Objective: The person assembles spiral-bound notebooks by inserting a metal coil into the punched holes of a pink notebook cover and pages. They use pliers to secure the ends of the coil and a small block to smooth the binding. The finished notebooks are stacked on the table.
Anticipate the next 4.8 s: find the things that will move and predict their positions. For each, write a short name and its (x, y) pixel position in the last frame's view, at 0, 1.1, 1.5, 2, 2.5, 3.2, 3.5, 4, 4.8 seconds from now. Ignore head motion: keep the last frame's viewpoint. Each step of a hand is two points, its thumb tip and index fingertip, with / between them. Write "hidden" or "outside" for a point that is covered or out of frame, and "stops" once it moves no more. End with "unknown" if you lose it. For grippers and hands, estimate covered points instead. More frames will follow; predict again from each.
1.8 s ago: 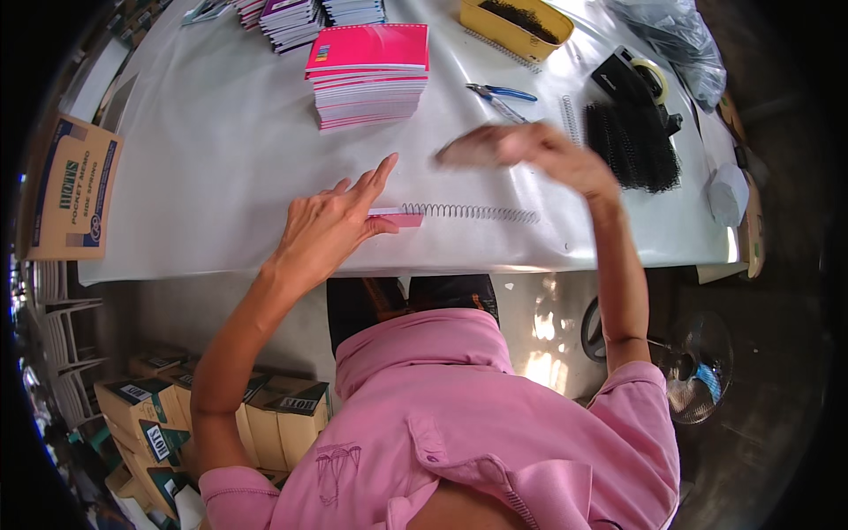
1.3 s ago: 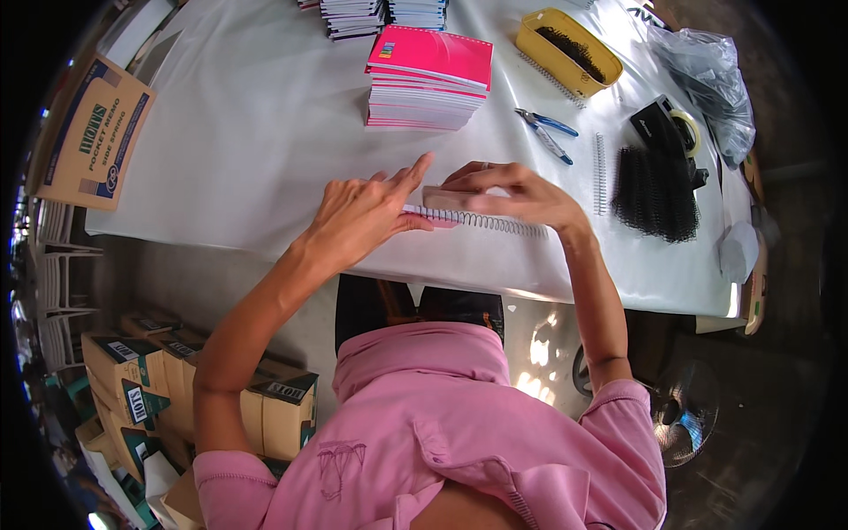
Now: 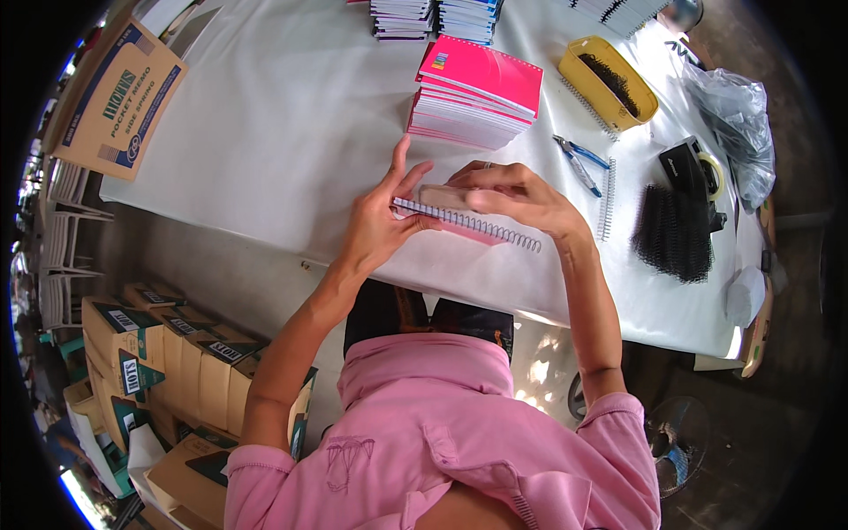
pink notebook: (448, 223) (429, 181) (430, 182) (279, 158) stops
pink notebook: (481, 72) (481, 72) (481, 72) (481, 72) (485, 81) (438, 210) (429, 216) (448, 209) (447, 209)
metal spiral coil: (466, 223) (449, 188) (450, 183) (299, 158) stops
metal spiral coil: (607, 199) (607, 199) (607, 199) (607, 199) (607, 199) (607, 199) (607, 199) (547, 215) (553, 230)
blue-handled pliers: (578, 158) (508, 226) (448, 249) (560, 229) (557, 150) (564, 160) stops
small brown block: (453, 199) (635, 194) stops
left hand: (444, 224)/(403, 136) (441, 227)/(433, 173) (428, 228)/(433, 171) (298, 198)/(283, 148) (491, 118)/(507, 76) (443, 210)/(380, 125) (477, 223)/(479, 175) (467, 211)/(484, 167) (479, 217)/(503, 177)
right hand: (471, 194)/(456, 193) (500, 239)/(500, 207) (448, 269)/(445, 243) (559, 240)/(567, 214) (552, 128)/(554, 130) (465, 217)/(469, 207) (584, 209)/(590, 193) (503, 212)/(505, 196) (500, 219)/(510, 204)

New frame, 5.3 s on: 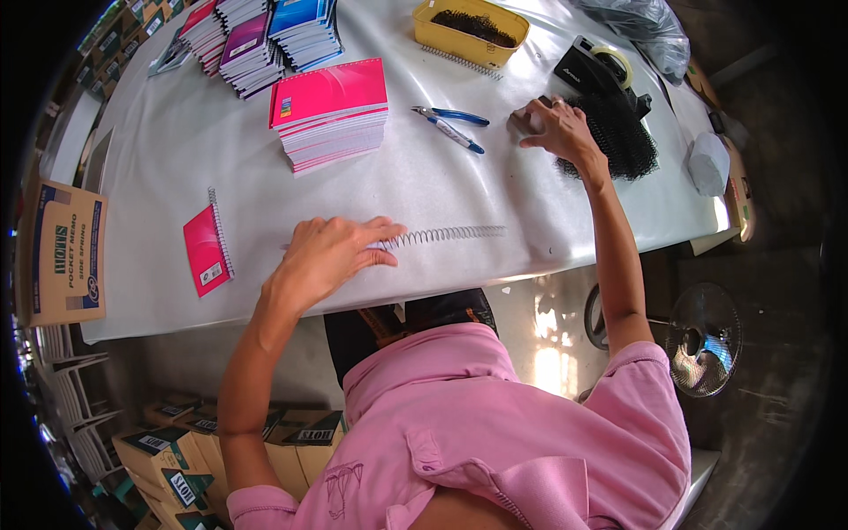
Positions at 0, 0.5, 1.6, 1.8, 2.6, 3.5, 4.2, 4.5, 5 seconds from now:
pink notebook: (347, 246) (357, 238) (353, 231) (355, 228) (363, 225) (316, 210) (293, 220) (226, 247) (209, 253)
metal spiral coil: (437, 235) (428, 216) (383, 222) (384, 218) (358, 216) (327, 212) (299, 223) (216, 239) (195, 260)
blue-handled pliers: (448, 123) (448, 123) (448, 123) (448, 123) (448, 123) (397, 227) (397, 233) (433, 185) (433, 185)
small brown block: (534, 121) (407, 191) (367, 194) (373, 191) (350, 197) (535, 136) stops
left hand: (394, 265)/(397, 228) (371, 244)/(362, 187) (353, 236)/(336, 173) (355, 231)/(311, 154) (355, 225)/(295, 170) (347, 234)/(319, 193) (303, 246)/(290, 204) (189, 287)/(180, 214) (209, 248)/(190, 231)
right hand: (518, 142)/(530, 117) (415, 198)/(398, 199) (400, 178)/(376, 194) (379, 194)/(374, 196) (366, 190)/(360, 194) (396, 234)/(388, 198) (386, 247)/(390, 234) (322, 231)/(307, 177) (246, 219)/(231, 210)

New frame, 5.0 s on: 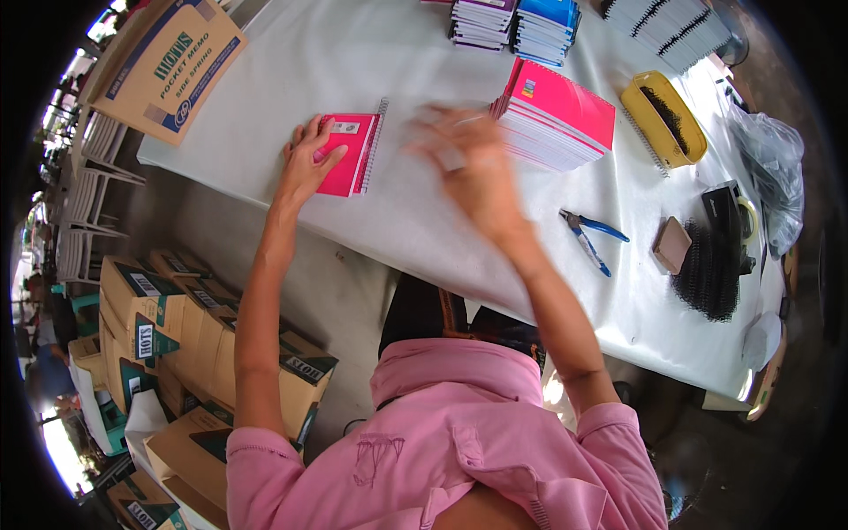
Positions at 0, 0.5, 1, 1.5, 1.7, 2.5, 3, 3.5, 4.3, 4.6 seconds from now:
pink notebook: (562, 103) (578, 103) (500, 220) (494, 221) (492, 223) (498, 222) (497, 220) (495, 217) (498, 247) (500, 244)
metal spiral coil: (353, 154) (311, 155) stops
metal spiral coil: hidden hidden hidden hidden hidden (584, 237) (579, 226) (576, 237) (578, 298) (579, 277)
small brown block: (672, 245) (672, 245) (672, 245) (672, 245) (672, 245) (672, 245) (672, 245) (672, 245) (676, 240) (570, 249)
left hand: (342, 148)/(330, 120) (408, 122)/(393, 76) (490, 219)/(452, 144) (539, 234)/(556, 192) (533, 238)/(544, 197) (525, 232)/(548, 193) (522, 227)/(545, 188) (511, 218)/(547, 183) (531, 279)/(561, 231) (517, 262)/(547, 188)
right hand: (427, 152)/(420, 133) (614, 107)/(614, 117) (512, 234)/(522, 223) (684, 213)/(689, 205) (690, 212)/(697, 217) (557, 234)/(556, 226) (560, 233)/(565, 218) (558, 236)/(561, 224) (656, 260)/(658, 222) (559, 255)/(542, 238)

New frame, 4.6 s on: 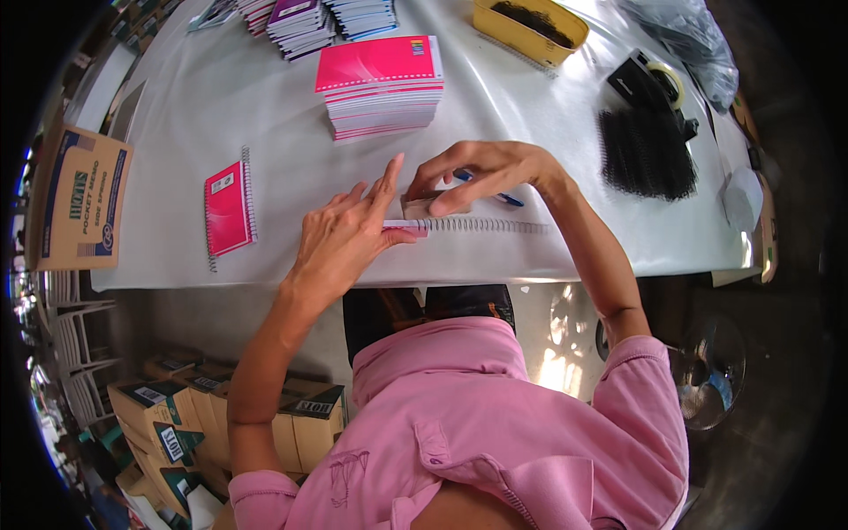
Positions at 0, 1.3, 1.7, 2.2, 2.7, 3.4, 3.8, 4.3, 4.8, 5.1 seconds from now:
pink notebook: (384, 229) (381, 217) (376, 212) (383, 213) (366, 193) (362, 175) (223, 187) (226, 205) stops
pink notebook: (376, 62) (376, 62) (376, 62) (376, 62) (376, 62) (376, 62) (376, 62) (396, 61) (413, 34) (347, 72)
metal spiral coil: (477, 225) (424, 209) (418, 207) (396, 202) (373, 185) (375, 181) (241, 178) (246, 191) stops
blue-handled pliers: (488, 188) (488, 188) (488, 188) (488, 188) (476, 174) (399, 261) (459, 178) (467, 191) stops
small brown block: (435, 205) (404, 186) (389, 183) (371, 185) (535, 138) stops
left hand: (409, 239)/(400, 155) (385, 226)/(368, 139) (381, 214)/(311, 132) (377, 213)/(318, 142) (354, 211)/(340, 164) (356, 218)/(344, 167) (252, 221)/(228, 181) (321, 179)/(298, 130) (382, 73)/outside (368, 73)/(368, 22)
right hand: (437, 215)/(425, 203) (411, 190)/(403, 189) (393, 182)/(386, 178) (377, 184)/(380, 173) (483, 184)/(479, 152) (398, 251)/(391, 250) (464, 165)/(462, 148) (457, 47)/(462, 64) (464, 25)/(469, 23) (427, 79)/(441, 24)

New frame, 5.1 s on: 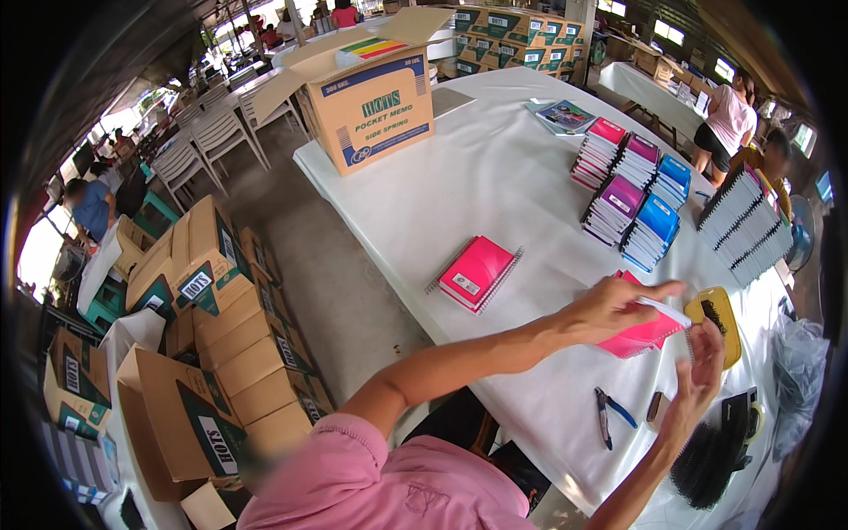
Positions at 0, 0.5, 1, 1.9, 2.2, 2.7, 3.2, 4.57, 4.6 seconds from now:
pink notebook: (652, 322) (573, 382) (572, 383) (579, 388) (581, 390) (578, 389) (570, 384) stops
metal spiral coil: hidden hidden hidden hidden hidden hidden (707, 410) (597, 405) (597, 406)
left hand: (653, 326)/(668, 292) (559, 381)/(575, 325) (562, 382)/(577, 319) (584, 400)/(599, 367) (586, 399)/(604, 364) (582, 396)/(601, 365) (581, 389)/(599, 361) (580, 403)/(610, 379) (579, 404)/(607, 381)
right hand: (670, 355)/(690, 325) (581, 391)/(593, 383) (567, 395)/(576, 388) (711, 435)/(723, 432) (717, 437)/(727, 433) (709, 448)/(713, 440) (707, 423)/(709, 413) (600, 405)/(604, 398) (607, 403)/(613, 396)

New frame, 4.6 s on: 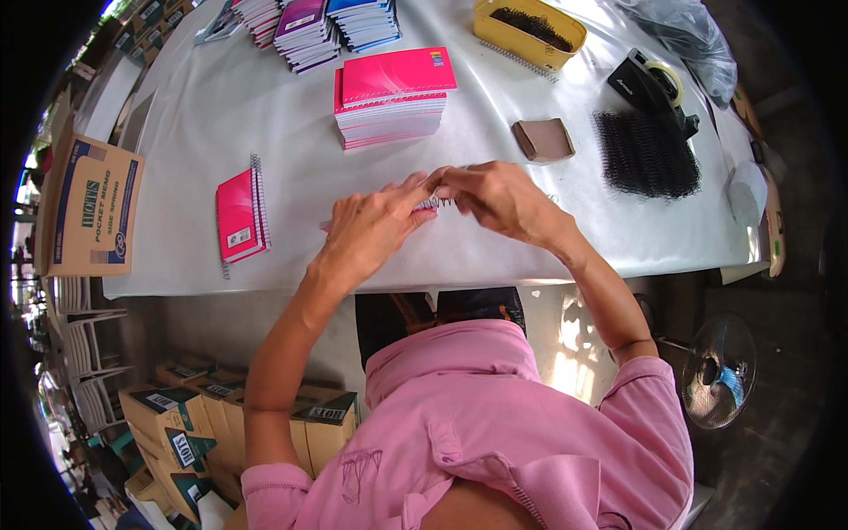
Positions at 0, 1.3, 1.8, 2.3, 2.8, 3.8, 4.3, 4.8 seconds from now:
pink notebook: (391, 212) (381, 222) (380, 216) (382, 213) (387, 215) (375, 201) (346, 172) (318, 221)
metal spiral coil: (450, 201) (446, 211) (432, 202) (416, 201) (397, 206) (379, 180) (360, 175) (332, 213)
blue-handled pliers: (474, 196) (474, 196) (474, 196) (474, 196) (474, 196) (473, 188) (381, 237) (429, 178)
small brown block: (543, 140) (416, 187) (400, 173) (383, 182) (372, 180) (522, 140) stops
left hand: (430, 219)/(435, 170) (400, 226)/(381, 149) (385, 222)/(362, 144) (380, 214)/(317, 148) (376, 217)/(337, 158) (364, 208)/(358, 168) (360, 209)/(340, 159) (290, 245)/(292, 184)
right hand: (458, 189)/(457, 177) (428, 190)/(416, 184) (418, 169)/(398, 175) (399, 165)/(391, 173) (391, 173)/(390, 171) (483, 205)/(482, 174) (398, 248)/(397, 227) (379, 207)/(371, 167)

